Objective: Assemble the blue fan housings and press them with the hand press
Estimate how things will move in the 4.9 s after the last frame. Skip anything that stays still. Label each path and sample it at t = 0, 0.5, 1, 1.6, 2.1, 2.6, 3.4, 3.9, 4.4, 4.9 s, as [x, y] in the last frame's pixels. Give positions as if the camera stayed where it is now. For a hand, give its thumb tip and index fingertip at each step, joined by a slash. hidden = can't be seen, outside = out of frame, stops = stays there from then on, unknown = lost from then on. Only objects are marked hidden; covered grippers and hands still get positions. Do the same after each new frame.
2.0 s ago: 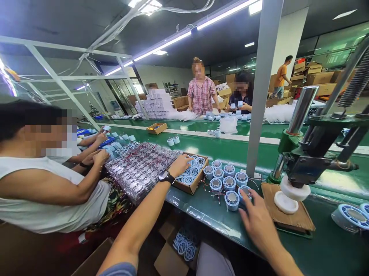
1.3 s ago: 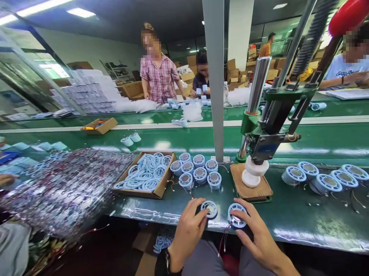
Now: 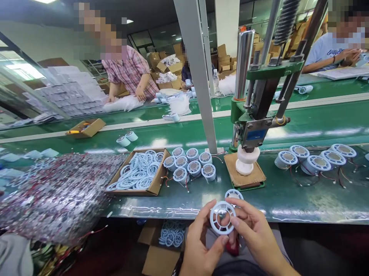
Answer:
blue fan housing: [234, 198] [234, 198] [234, 201] [232, 203] [231, 202] [228, 176] [244, 163] [245, 163] [244, 165] [257, 159]
blue fan housing: [209, 172] [209, 172] [209, 172] [209, 172] [209, 172] [209, 172] [209, 172] [209, 172] [213, 180] [223, 177]
blue spoked plastic ring: [223, 218] [222, 217] [221, 206] [232, 199] [232, 199] [229, 172] hidden hidden hidden hidden
hand press lever with red knob: [301, 54] [301, 54] [301, 54] [301, 54] [301, 54] [299, 49] [307, 45] [305, 48] [303, 51] [303, 51]
left hand: [225, 235]/[213, 203] [224, 233]/[212, 201] [225, 215]/[216, 192] [229, 210]/[230, 190] [234, 208]/[229, 188] [237, 182]/[231, 166] [255, 169]/[246, 151] [252, 171]/[239, 148] [212, 190]/[222, 176] [175, 164]/[180, 157]
right hand: [230, 216]/[222, 202] [233, 214]/[222, 202] [235, 208]/[237, 185] [238, 210]/[239, 183] [242, 212]/[228, 189] outside outside unknown

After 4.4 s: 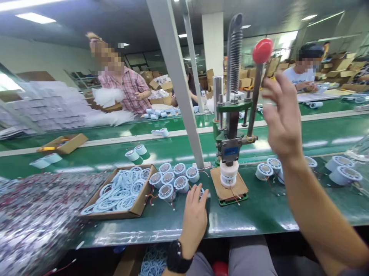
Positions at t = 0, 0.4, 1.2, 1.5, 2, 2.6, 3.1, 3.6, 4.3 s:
blue fan housing: [229, 177] [240, 171] [263, 177] stops
blue fan housing: [201, 195] [209, 190] [209, 190] [209, 190] [209, 190] [209, 190] [209, 190] [209, 190] [214, 212]
blue spoked plastic ring: hidden hidden [181, 205] [197, 229] [206, 234] [203, 229] [205, 236] [204, 242] [182, 221]
left hand: [199, 205]/[209, 189] [163, 179]/[168, 172] [169, 199]/[170, 195] [195, 220]/[193, 220] [197, 240]/[197, 222] [194, 233]/[195, 217] [198, 251]/[198, 223] [205, 262]/[199, 224] [188, 225]/[179, 211]

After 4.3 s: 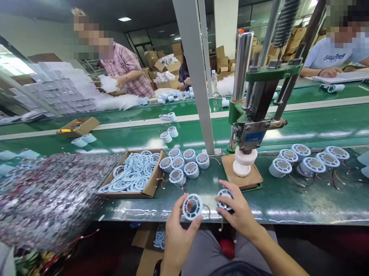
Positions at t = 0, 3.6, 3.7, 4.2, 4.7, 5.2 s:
blue fan housing: [225, 200] [245, 165] [246, 166] [270, 165] [290, 177] [290, 177]
blue fan housing: [173, 132] hidden hidden [213, 174] [210, 174] [221, 192]
blue fan housing: [166, 137] hidden hidden hidden [196, 182] [196, 182]
right hand: [218, 205]/[214, 199] [238, 167]/[248, 150] [238, 167]/[248, 151] [258, 163]/[259, 152] [272, 178]/[263, 168] [219, 200]/[215, 194]

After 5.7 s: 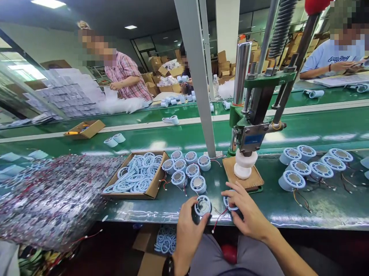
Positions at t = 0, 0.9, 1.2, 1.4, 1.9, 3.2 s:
blue spoked plastic ring: [202, 205] [222, 222] [223, 225] [222, 229] [220, 221] [210, 218]
left hand: [204, 211]/[199, 203] [211, 230]/[202, 198] [217, 239]/[209, 211] [211, 236]/[205, 213] [223, 242]/[211, 203] [216, 227]/[205, 202]
right hand: [238, 212]/[231, 212] [226, 214]/[218, 198] [228, 223]/[219, 205] [227, 235]/[220, 208] [230, 219]/[218, 202] [225, 210]/[220, 196]

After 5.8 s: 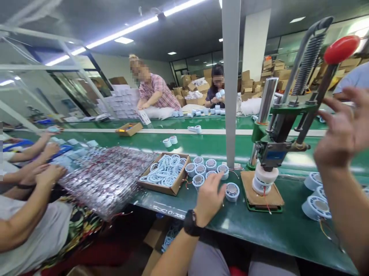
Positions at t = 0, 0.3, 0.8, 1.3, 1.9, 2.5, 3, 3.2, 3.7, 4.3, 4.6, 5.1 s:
blue fan housing: [262, 184] [262, 183] [291, 183] [300, 188] stops
blue fan housing: [232, 192] [232, 192] [232, 192] [232, 192] [232, 192] [232, 192] [229, 190] [227, 195] [237, 199] stops
blue spoked plastic ring: hidden hidden [170, 175] [219, 216] [230, 223] [191, 223] hidden hidden hidden hidden hidden hidden
blue spoked plastic ring: hidden hidden hidden hidden hidden hidden hidden hidden [156, 164] [226, 219] [226, 221] [225, 223]
left hand: [217, 181]/[219, 171] [170, 176]/[169, 176] [170, 175]/[170, 176] [219, 210]/[221, 203] [225, 227]/[222, 212] [185, 221]/[185, 215] [166, 214]/[161, 211] [136, 205]/[136, 199] [159, 165]/[161, 168] [218, 227]/[212, 201] [222, 230]/[218, 208] [220, 230]/[216, 210]
right hand: [332, 121]/outside [261, 183]/[274, 165] [290, 180]/[284, 173] [226, 213]/[221, 200] [238, 224]/[231, 209] [243, 210]/[238, 199] [226, 197]/[225, 188] [225, 200]/[223, 197] [235, 207]/[230, 201] [234, 218]/[226, 207] [235, 221]/[226, 207] [240, 222]/[227, 208]

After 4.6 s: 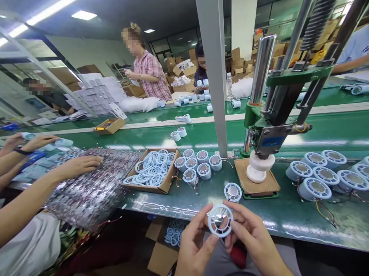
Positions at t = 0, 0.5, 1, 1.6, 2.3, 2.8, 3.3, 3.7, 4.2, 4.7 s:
blue fan housing: [232, 192] [232, 192] [232, 192] [228, 196] [236, 201] stops
blue spoked plastic ring: [220, 220] [219, 223] [182, 246] hidden hidden hidden hidden hidden hidden hidden
blue spoked plastic ring: hidden hidden hidden [144, 178] [219, 219] [229, 230] [227, 232] [225, 240] [227, 244] [225, 243]
left hand: [216, 233]/[211, 205] [213, 233]/[210, 208] [178, 243]/[179, 233] [147, 179]/[149, 178] [215, 229]/[226, 223] [236, 257]/[226, 209] [234, 258]/[223, 213] [227, 268]/[217, 224] outside/[223, 225] outside/[222, 224]
right hand: [230, 220]/[220, 203] [236, 221]/[221, 206] [247, 202]/[240, 196] [225, 200]/[223, 197] [224, 221]/[218, 203] [236, 218]/[228, 196] [253, 204]/[242, 187] [236, 238]/[226, 213] [233, 240]/[223, 224] [230, 239]/[219, 222]

